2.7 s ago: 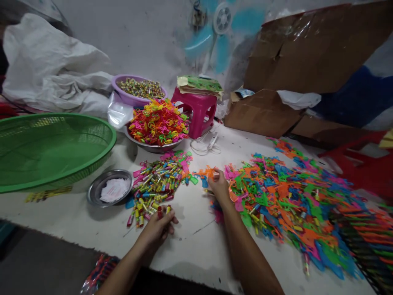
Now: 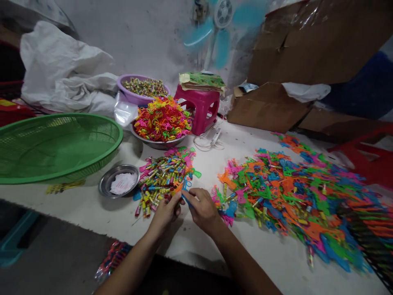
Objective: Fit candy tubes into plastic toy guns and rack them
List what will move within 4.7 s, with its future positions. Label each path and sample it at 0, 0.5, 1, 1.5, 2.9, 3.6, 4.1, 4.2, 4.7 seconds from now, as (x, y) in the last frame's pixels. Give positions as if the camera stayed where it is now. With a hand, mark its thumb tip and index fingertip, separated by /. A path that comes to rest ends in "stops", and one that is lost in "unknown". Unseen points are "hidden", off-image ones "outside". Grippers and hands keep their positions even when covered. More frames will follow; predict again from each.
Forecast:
blue toy gun: (186, 191) (199, 195) (197, 197) hidden hidden hidden hidden hidden hidden
green toy gun: (195, 173) (195, 173) (195, 173) (195, 173) (201, 196) (199, 196) hidden hidden hidden
handful of candy tubes: (170, 199) (180, 203) (183, 209) (172, 204) (173, 200) (177, 208) (182, 202) (177, 201) (182, 202)
left hand: (180, 191)/(183, 202) (188, 199)/(187, 201) (184, 209)/(189, 208) (185, 201)/(188, 206) (186, 199)/(185, 195) (192, 202)/(194, 200) (187, 204)/(186, 200) (183, 202)/(181, 199) (181, 193)/(182, 190)
right hand: (191, 202)/(183, 191) (197, 190)/(197, 197) (192, 196)/(195, 204) (234, 178)/(239, 180) (203, 187)/(206, 194) (202, 190)/(203, 197) (191, 178)/(195, 176) (185, 181)/(188, 177) (194, 182)/(187, 172)

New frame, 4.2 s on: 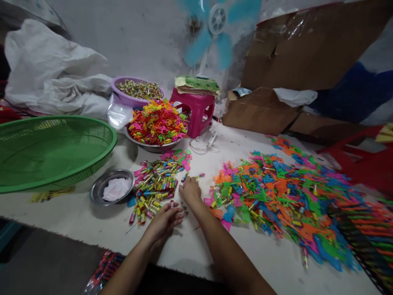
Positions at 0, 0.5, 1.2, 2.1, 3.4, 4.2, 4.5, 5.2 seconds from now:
handful of candy tubes: (173, 206) (179, 207) (164, 205) (171, 203) (171, 211) (173, 208) (165, 206) (170, 206)
green toy gun: hidden hidden hidden hidden (193, 188) (193, 188) (206, 179) (185, 192)
left hand: (180, 207)/(178, 204) (178, 198)/(179, 195) (177, 205)/(177, 202) (174, 203)/(178, 204) (185, 211)/(184, 212) (182, 209)/(179, 206) (176, 204)/(176, 203) (181, 206)/(182, 202)
right hand: (182, 185)/(185, 180) (191, 186)/(183, 176) (194, 209)/(193, 207) (181, 192)/(178, 190) (190, 203)/(193, 211) (206, 185)/(204, 178) (206, 185)/(205, 185) (188, 202)/(188, 214)

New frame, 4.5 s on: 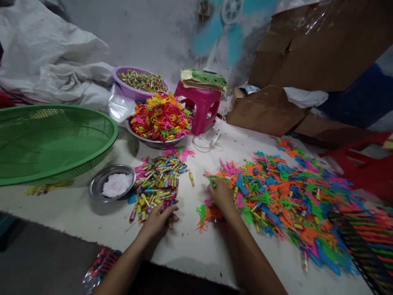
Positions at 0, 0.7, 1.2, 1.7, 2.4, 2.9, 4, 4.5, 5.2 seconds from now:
handful of candy tubes: (167, 206) (173, 207) (175, 207) (176, 207) (164, 197) (168, 189) (174, 205) (168, 206) (173, 208)
green toy gun: (213, 180) (195, 197) (199, 199) (221, 190) hidden hidden hidden hidden hidden
yellow candy tube: (192, 178) (192, 178) (192, 178) (192, 178) (171, 177) hidden hidden hidden hidden
pink toy gun: (187, 153) (187, 153) (187, 153) (187, 153) (187, 153) (194, 151) (194, 191) (233, 183) hidden
pink toy gun: hidden hidden hidden hidden hidden (170, 152) (170, 152) (170, 152) (181, 146)
green toy gun: hidden hidden hidden hidden hidden (180, 149) (180, 149) (180, 149) (189, 150)
left hand: (179, 204)/(178, 202) (185, 206)/(185, 202) (185, 206)/(185, 220) (187, 205)/(186, 201) (173, 193)/(173, 194) (175, 186)/(176, 187) (185, 204)/(185, 213) (177, 202)/(178, 202) (178, 205)/(181, 205)
right hand: (209, 185)/(208, 185) (193, 203)/(192, 215) (196, 205)/(193, 217) (220, 196)/(222, 202) (177, 179)/(178, 182) (190, 150)/(195, 151) (190, 199)/(193, 212) (232, 178)/(238, 180) (182, 151)/(183, 148)

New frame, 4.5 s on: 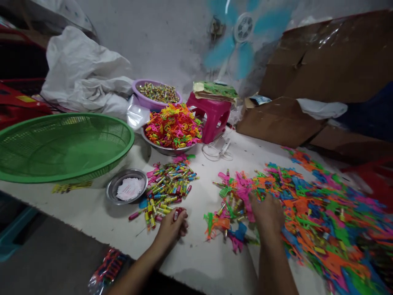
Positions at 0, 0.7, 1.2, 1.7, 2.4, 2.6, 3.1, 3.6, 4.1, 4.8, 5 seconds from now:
handful of candy tubes: (178, 214) (183, 216) (175, 217) (176, 216) (183, 217) (188, 224) (188, 228) (188, 233) hidden hidden hidden
pink toy gun: (180, 159) (192, 154) (192, 219) (199, 225) (211, 226) (211, 226) (211, 226) (211, 226) (199, 222) (211, 213) (203, 218)
green toy gun: (190, 157) (199, 158) (208, 196) (194, 198) (213, 217) (208, 224) (209, 230) (208, 225) (234, 204) hidden hidden
left hand: (188, 210)/(188, 211) (188, 214)/(190, 213) (182, 213)/(184, 211) (191, 213)/(189, 217) (191, 215)/(195, 226) (198, 225)/(196, 235) (196, 227)/(195, 236) (202, 230)/(199, 242) (191, 222)/(185, 223) (192, 221)/(193, 217) (194, 221)/(195, 219)
right hand: (244, 190)/(250, 192) (192, 159)/(194, 156) (203, 217)/(201, 206) (215, 226)/(212, 212) (208, 218)/(206, 221) (206, 213)/(207, 222) (204, 222)/(203, 226) (202, 220)/(203, 230) (212, 207)/(208, 206) (205, 209)/(205, 207) (203, 211)/(201, 213)

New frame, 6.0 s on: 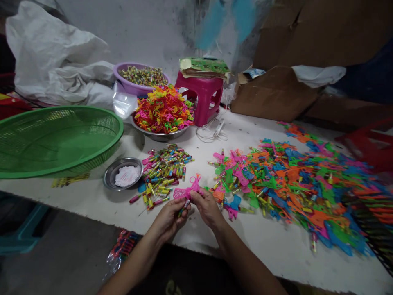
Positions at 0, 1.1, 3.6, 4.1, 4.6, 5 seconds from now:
pink toy gun: (189, 192) (193, 201) hidden hidden hidden hidden
stack of black plastic racks: hidden hidden hidden hidden (197, 225) (206, 217)
black plastic rack: hidden hidden hidden hidden (180, 202) (211, 187)
left hand: (189, 202)/(189, 202) (190, 202)/(190, 194) unknown
right hand: (192, 192)/(190, 195) (203, 196)/(196, 195) unknown

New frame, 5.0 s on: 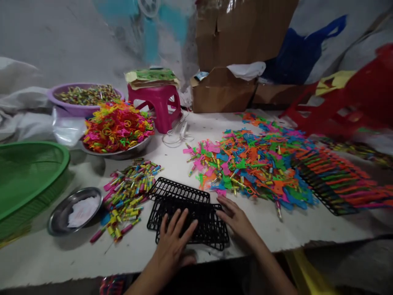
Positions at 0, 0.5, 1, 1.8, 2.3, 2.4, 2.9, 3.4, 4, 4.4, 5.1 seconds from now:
stack of black plastic racks: (190, 223) (184, 225) (184, 215) (184, 213) (184, 213) (184, 213) (184, 213) (184, 213) (184, 213) (184, 213) (181, 229)
black plastic rack: (180, 192) (186, 186) (162, 171) (162, 179) stops
black plastic rack: hidden hidden hidden (92, 197) (99, 185) (103, 187) (108, 178) stops
red basket of toy guns: hidden (283, 115) (283, 115) (213, 144) (213, 141) (213, 135) (211, 115) (212, 119) (219, 120) (201, 125) (201, 125)
left hand: (191, 252)/(193, 217) (178, 243)/(180, 230) (172, 236)/(173, 233) (77, 214)/(86, 208) (84, 198)/(99, 178) (98, 193)/(110, 176) (173, 158)/(172, 151) (179, 140)/(177, 138) (186, 142)/(190, 134) (175, 157)/(183, 154) (169, 265)/(174, 235)
right hand: (219, 209)/(217, 197) (204, 199)/(200, 197) (182, 190)/(179, 183) (225, 157)/(219, 157) (226, 160)/(229, 156) (225, 155)/(228, 151) (218, 125)/(222, 123) (222, 125)/(226, 123) (229, 129)/(233, 127) (193, 140)/(192, 140) (198, 208)/(195, 198)

